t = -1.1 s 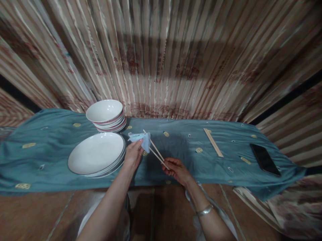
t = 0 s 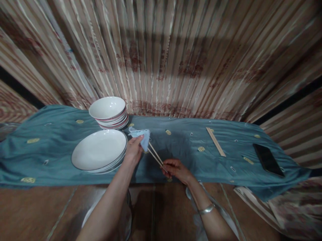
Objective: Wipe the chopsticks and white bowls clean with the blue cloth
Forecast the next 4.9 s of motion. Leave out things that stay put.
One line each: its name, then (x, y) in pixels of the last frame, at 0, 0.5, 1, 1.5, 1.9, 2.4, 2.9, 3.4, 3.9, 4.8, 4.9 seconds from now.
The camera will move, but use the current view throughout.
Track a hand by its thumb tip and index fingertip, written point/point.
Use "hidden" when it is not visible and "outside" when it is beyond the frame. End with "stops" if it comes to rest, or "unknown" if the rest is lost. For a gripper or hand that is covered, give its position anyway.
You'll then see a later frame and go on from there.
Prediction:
light blue cloth: (142, 137) (141, 137) (142, 136) (147, 139) (158, 147) (167, 154) (179, 171) (184, 182) (184, 187) stops
pair of wooden chopsticks: (153, 152) (155, 149) (160, 147) (157, 152) (159, 145) (166, 155) (178, 173) (187, 165) stops
left hand: (146, 135)/(144, 136) (143, 133)/(143, 135) (141, 132)/(142, 135) (151, 137)/(149, 138) (162, 145)/(160, 147) (170, 154)/(168, 154) (182, 171)/(180, 170) (186, 181)/(184, 183) (188, 186)/(186, 188) stops
right hand: (162, 166)/(161, 169) (165, 164)/(163, 166) (169, 162)/(166, 164) (164, 164)/(163, 167) (165, 161)/(163, 163) (180, 150)/(176, 150) (180, 153)/(176, 153) (188, 149)/(186, 150) stops

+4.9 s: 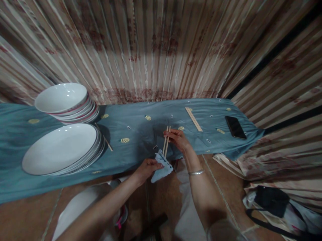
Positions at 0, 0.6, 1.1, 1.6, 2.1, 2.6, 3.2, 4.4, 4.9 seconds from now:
light blue cloth: (163, 167) (159, 157) (164, 167) (163, 164) (161, 153) (142, 136) (136, 133) (127, 131) (130, 133)
pair of wooden chopsticks: (166, 148) (159, 159) (165, 149) (163, 154) (161, 154) (141, 133) (141, 137) (193, 115) (193, 117)
left hand: (166, 166)/(166, 168) (161, 155)/(161, 157) (167, 165)/(167, 169) (166, 163)/(165, 165) (163, 151)/(163, 150) (145, 133)/(143, 133) (140, 130)/(137, 131) (130, 128)/(128, 131) (133, 131)/(131, 131)
right hand: (166, 133)/(165, 133) (155, 141)/(154, 142) (163, 134)/(164, 137) (161, 136)/(159, 137) (160, 136)/(157, 138) (152, 150)/(150, 152) (153, 153)/(153, 156) (195, 126)/(194, 130) unknown

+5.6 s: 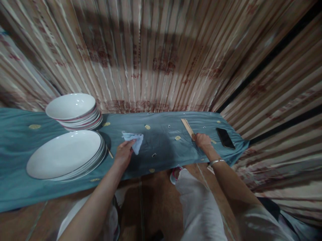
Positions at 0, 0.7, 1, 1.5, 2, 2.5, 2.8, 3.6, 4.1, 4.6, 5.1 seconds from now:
light blue cloth: (135, 141) (134, 144) (129, 142) (126, 142) (141, 140) (148, 140) (135, 135) (143, 142) (142, 141) (129, 134) (139, 137)
single wooden chopstick: (110, 153) (110, 153) (110, 153) (119, 145) (142, 128) (144, 133) (140, 148) (141, 139) (140, 139) (137, 150) (141, 144)
left hand: (137, 139)/(135, 139) (136, 142)/(134, 142) (128, 141)/(127, 142) (126, 142)/(125, 143) (143, 141)/(140, 142) (148, 138)/(147, 139) (137, 133)/(136, 134) (144, 140)/(144, 143) (144, 139)/(143, 140) (131, 131)/(131, 133) (141, 135)/(141, 137)
right hand: (195, 137)/(197, 138) (135, 157)/(133, 152) unknown

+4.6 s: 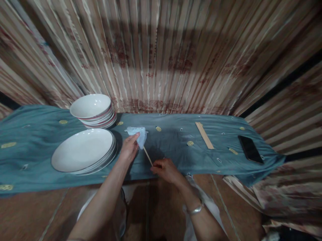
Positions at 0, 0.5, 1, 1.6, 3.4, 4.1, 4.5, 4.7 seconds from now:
light blue cloth: (139, 135) (149, 140) (157, 147) (145, 138) (170, 166) (170, 170) (167, 162) (166, 162)
single wooden chopstick: (146, 153) (151, 147) (155, 139) (150, 155) (181, 149) (181, 151) (168, 165) (167, 163)
left hand: (142, 133)/(141, 134) (151, 138)/(151, 139) (159, 146)/(158, 147) (147, 135)/(146, 136) (171, 165)/(170, 168) (173, 169)/(170, 172) (169, 160)/(168, 162) (168, 160)/(167, 163)
right hand: (152, 168)/(152, 174) (154, 163)/(153, 170) (157, 157)/(155, 161) (151, 167)/(151, 174) (179, 141)/(179, 144) (180, 143)/(177, 144) (167, 150)/(167, 153) (168, 147)/(168, 152)

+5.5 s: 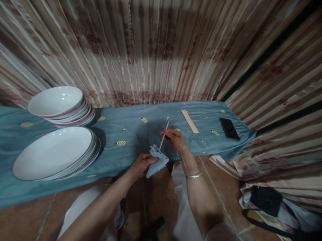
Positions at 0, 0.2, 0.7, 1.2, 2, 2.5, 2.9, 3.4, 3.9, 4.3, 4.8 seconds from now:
light blue cloth: (158, 161) (157, 159) (143, 140) (137, 136) (125, 131) (142, 140) (136, 136) (125, 130) (136, 135) (145, 140) (150, 141)
single wooden chopstick: (163, 141) (158, 144) (140, 136) (136, 135) (137, 147) (138, 134) (138, 139) (138, 147) (139, 139) (141, 134) (158, 126)
left hand: (160, 159)/(158, 164) (158, 156)/(157, 160) (145, 139)/(145, 140) (139, 133)/(139, 136) (127, 128)/(127, 130) (143, 137)/(144, 141) (139, 134)/(139, 135) (128, 128)/(127, 129) (139, 133)/(139, 135) (147, 138)/(147, 142) (151, 140)/(151, 142)
right hand: (165, 131)/(163, 134) (157, 136)/(156, 139) (155, 137)/(153, 142) (142, 152)/(143, 155) (144, 162)/(147, 165) (145, 152)/(145, 155) (144, 155)/(146, 159) (145, 165)/(149, 168) (144, 155)/(145, 160) (147, 150)/(149, 153) (160, 140)/(159, 145)

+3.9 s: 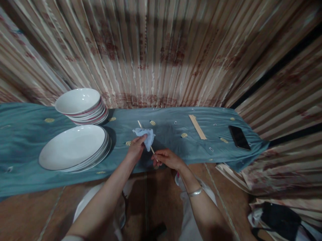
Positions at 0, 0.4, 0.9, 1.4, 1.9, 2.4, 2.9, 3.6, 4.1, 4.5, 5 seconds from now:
light blue cloth: (146, 137) (154, 141) (158, 143) stops
single wooden chopstick: (148, 141) (150, 135) (167, 129) (194, 121) (198, 125) (198, 126) hidden hidden hidden hidden hidden
left hand: (149, 134)/(148, 136) (156, 140)/(155, 144) (160, 142)/(159, 144) stops
right hand: (153, 156)/(152, 161) (155, 151)/(156, 154) (168, 143)/(166, 147) (200, 132)/(200, 133) (203, 133)/(204, 137) (202, 133)/(204, 137) (197, 133)/(203, 134) (195, 130)/(199, 132) (198, 129)/(200, 132) (200, 130)/(200, 132) (201, 129)/(202, 132)

